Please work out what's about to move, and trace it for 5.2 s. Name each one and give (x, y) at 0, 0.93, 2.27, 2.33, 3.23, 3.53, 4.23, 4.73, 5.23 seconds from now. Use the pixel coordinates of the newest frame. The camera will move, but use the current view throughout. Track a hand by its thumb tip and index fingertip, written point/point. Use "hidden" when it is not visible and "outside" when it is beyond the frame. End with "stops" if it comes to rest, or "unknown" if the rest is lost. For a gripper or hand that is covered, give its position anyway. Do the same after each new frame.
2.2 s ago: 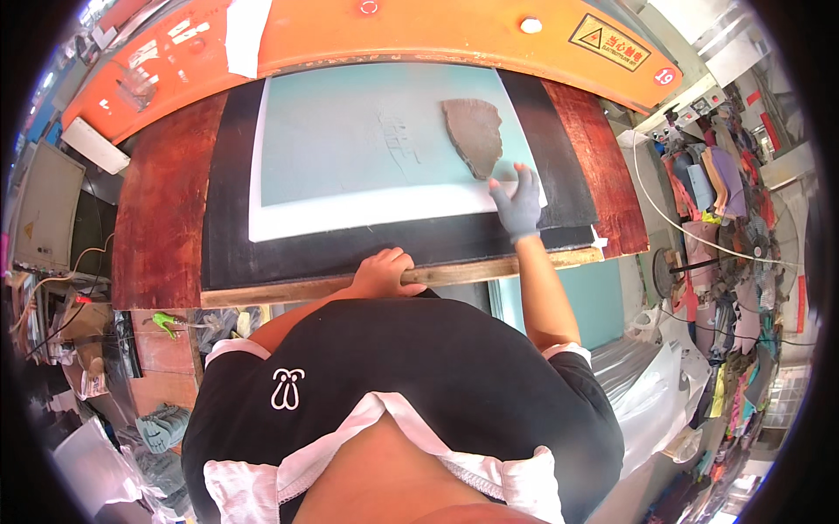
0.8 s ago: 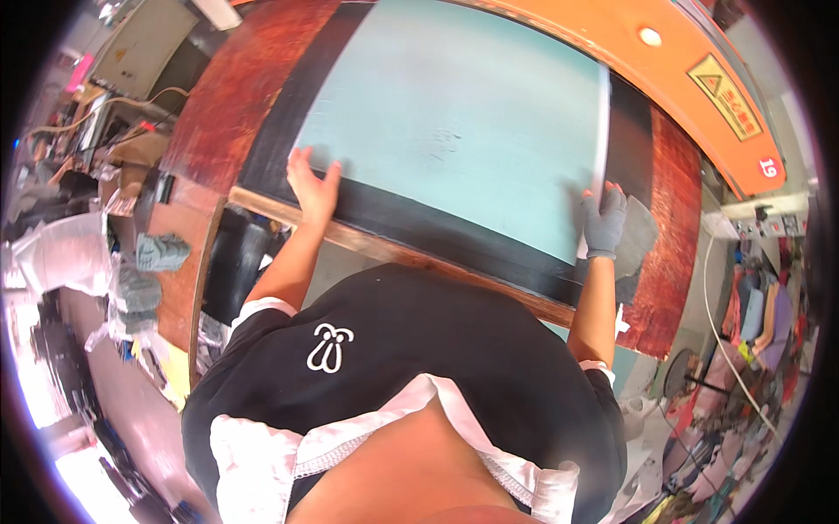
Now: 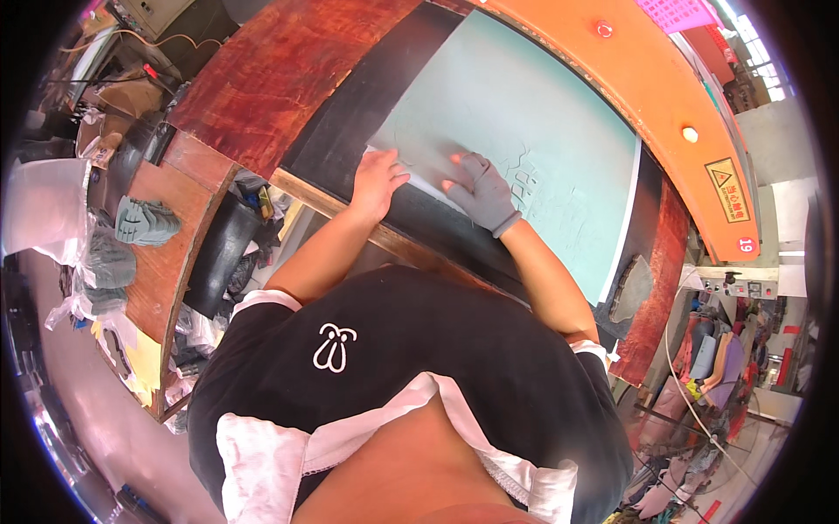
large teal material sheet: (522, 151) (516, 146) (524, 145) (523, 143) (510, 145) (521, 150) (529, 149) (523, 154) (537, 158)
bunch of teal cut-out shoe pieces: hidden (468, 105) (455, 170) (452, 170) (616, 78) (520, 173) (555, 180) (653, 135) (559, 248)
left hand: (391, 149)/(391, 153) (402, 149)/(407, 139) (451, 169)/(458, 172) (448, 169)/(456, 172) (439, 179)/(445, 180) (487, 217)/(494, 224) (489, 215)/(497, 219) (477, 222)/(484, 224) (538, 267)/(544, 272)
right hand: (448, 186)/(456, 161) (515, 77)/(502, 82) (463, 182)/(458, 161) (460, 185)/(457, 162) (628, 78)/(619, 80) (523, 202)/(525, 190) (575, 185)/(569, 193) (667, 136)/(658, 135) (558, 282)/(564, 272)

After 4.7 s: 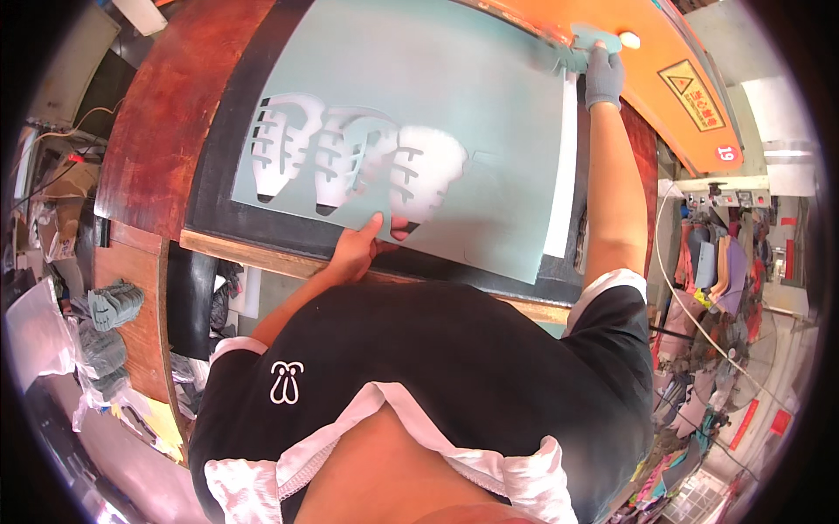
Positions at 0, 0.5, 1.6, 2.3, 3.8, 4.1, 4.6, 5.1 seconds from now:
large teal material sheet: (413, 121) (429, 121) (439, 117) (357, 141) (417, 114) (425, 135) (428, 161) (426, 148)
bunch of teal cut-out shoe pieces: (579, 50) (489, 215) (606, 95) (378, 149) (183, 120) stops
left hand: (380, 214)/(394, 210) (465, 242)/(478, 243) (467, 287)/(469, 285) (361, 162)/(342, 112) (259, 188)/(249, 181) (254, 224)/(251, 210) (326, 180)/(313, 147) (330, 175)/(320, 147)
right hand: (597, 46)/(586, 48) (494, 253)/(496, 240) (649, 90)/(638, 83) (367, 153)/(355, 124) (542, 237)/(556, 243) (558, 256)/(556, 265) (577, 236)/(603, 232) (589, 220)/(605, 213)

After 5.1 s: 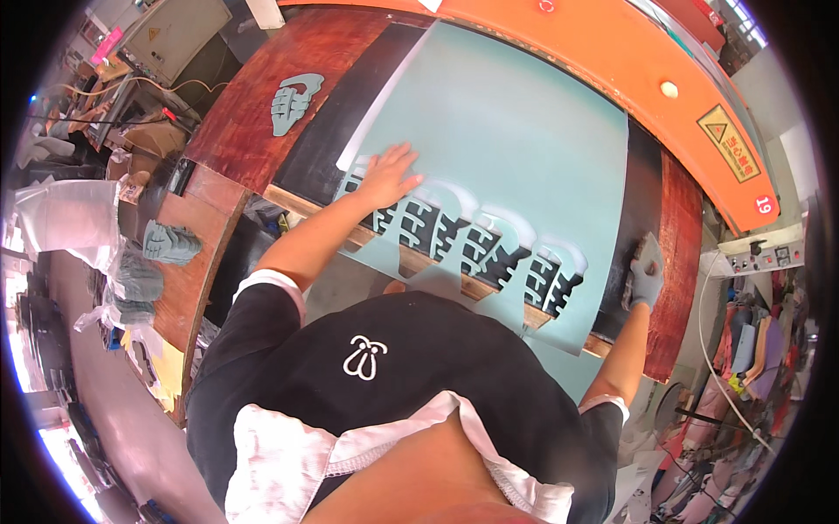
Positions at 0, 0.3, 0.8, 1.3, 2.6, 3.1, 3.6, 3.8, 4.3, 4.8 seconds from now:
flat grey-brown cutting die: (646, 265) (609, 216) (443, 124) stops
large teal material sheet: (498, 170) (480, 173) (468, 188) (476, 213) (516, 176) (510, 165) (511, 164) (508, 162) (505, 160) (476, 188)
left hand: (413, 177)/(409, 153) (373, 169)/(377, 150) (377, 169)/(381, 150) (363, 160)/(371, 146) (460, 268)/(474, 248) (461, 260)/(473, 238) (463, 260)/(473, 239) (463, 261)/(473, 240) (462, 266)/(475, 246) (471, 290)/(486, 262)
right hand: (635, 264)/(650, 261) (610, 229)/(618, 221) (438, 131)/(475, 117) (575, 364)/(585, 365) (513, 482)/(527, 489) stops

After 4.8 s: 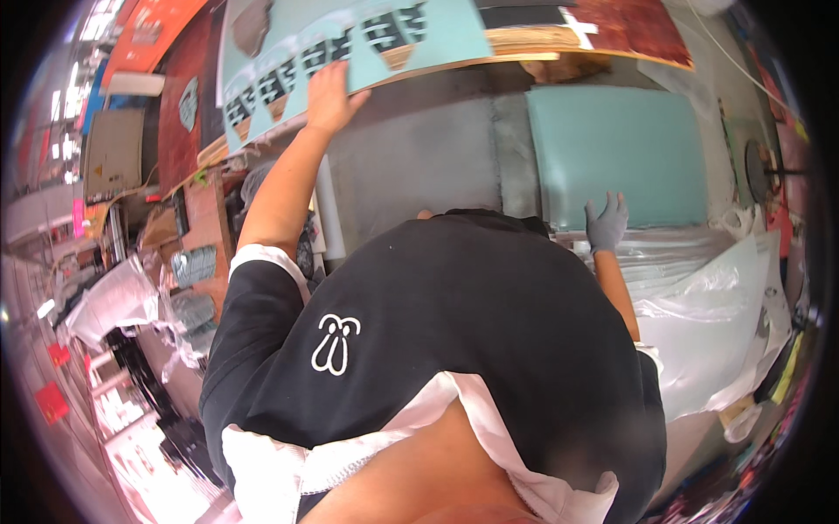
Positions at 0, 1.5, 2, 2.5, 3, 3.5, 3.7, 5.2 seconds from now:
large teal material sheet: (328, 33) (365, 23) (365, 23) (365, 23) (365, 23) (352, 37) (345, 40) (317, 2)
left hand: (366, 94)/(348, 62) (324, 283)/(310, 270) (321, 267)/(310, 254) (287, 237)/(281, 224) (230, 163)/(227, 154) (246, 91)/(242, 79) (243, 92)/(239, 80) (250, 87)/(248, 79)
right hand: (590, 203)/(611, 192) (506, 246)/(519, 241) (527, 258)/(535, 255) (454, 230)/(467, 230) (350, 143)/(361, 134) outside (512, 5)/outside (259, 40)/(275, 6)

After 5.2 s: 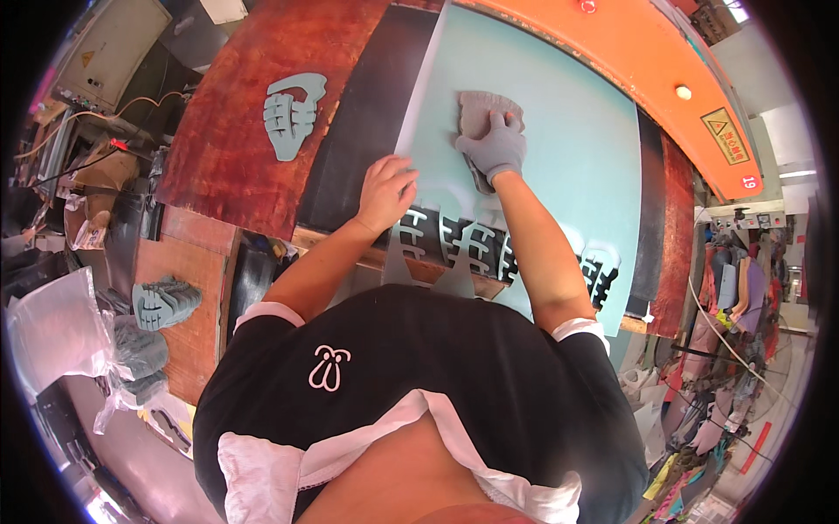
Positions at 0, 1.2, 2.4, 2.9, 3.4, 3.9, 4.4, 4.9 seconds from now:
flat grey-brown cutting die: (488, 128) (467, 118) (459, 46) stops
large teal material sheet: (531, 157) (527, 171) (506, 176) stops
red wooden sliding board with black mat: (492, 141) (492, 141) (480, 148) (513, 102) (493, 99) (535, 111) (487, 98) (483, 136)
left hand: (411, 185)/(415, 174) (413, 188)/(418, 176) (371, 220)/(355, 229) (395, 87)/(380, 98) (413, 47)/(401, 52) (408, 41)/(394, 49) (386, 101)/(372, 112) (366, 201)/(352, 212)
right hand: (461, 141)/(498, 115) (435, 132)/(468, 107) (568, 276)/(577, 274) (583, 157)/(595, 152) (631, 149)/(632, 146) (633, 154)/(631, 164) (628, 213)/(627, 220) (501, 143)/(524, 125)

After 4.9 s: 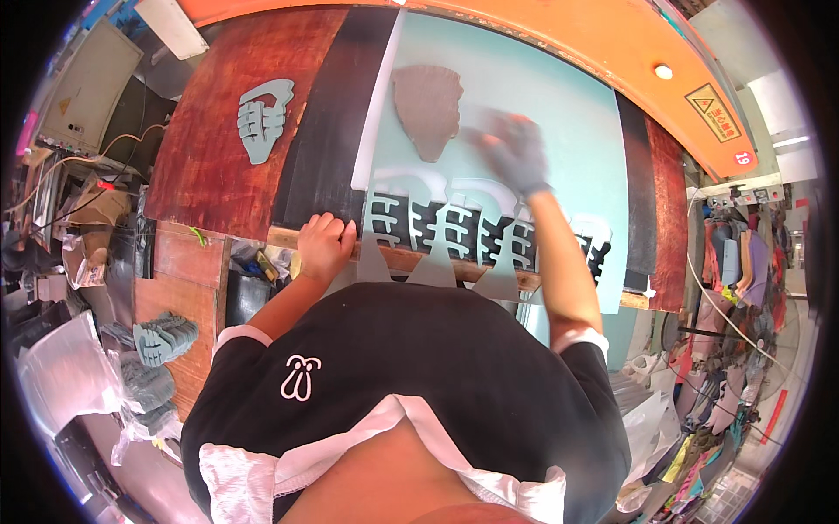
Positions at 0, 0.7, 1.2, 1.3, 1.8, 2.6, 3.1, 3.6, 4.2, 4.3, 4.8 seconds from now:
flat grey-brown cutting die: (427, 107) (466, 134) (488, 147) (489, 148) (477, 167) stops
red wooden sliding board with black mat: (465, 138) (457, 180) (457, 180) (457, 180) (457, 180) (486, 243) (493, 273) (498, 242) (482, 299) (471, 294) (487, 262)
left hand: (351, 223)/(338, 236) (382, 206)/(386, 189) (380, 206)/(384, 190) (380, 206)/(384, 190) (358, 245)/(355, 222) (343, 261)/(331, 273) (324, 236)/(316, 246) (320, 217)/(309, 230) (334, 341)/(326, 353) (333, 349)/(324, 364) (359, 327)/(351, 329)
right hand: (486, 142)/(508, 119) (450, 134)/(478, 112) (459, 166)/(492, 138) (462, 167)/(493, 139) (537, 214)/(561, 202) (553, 281)/(564, 270) (625, 271)/(628, 267) (616, 255)/(610, 257) (624, 326)/(620, 327) (622, 333)/(618, 335) (615, 282)/(627, 273)

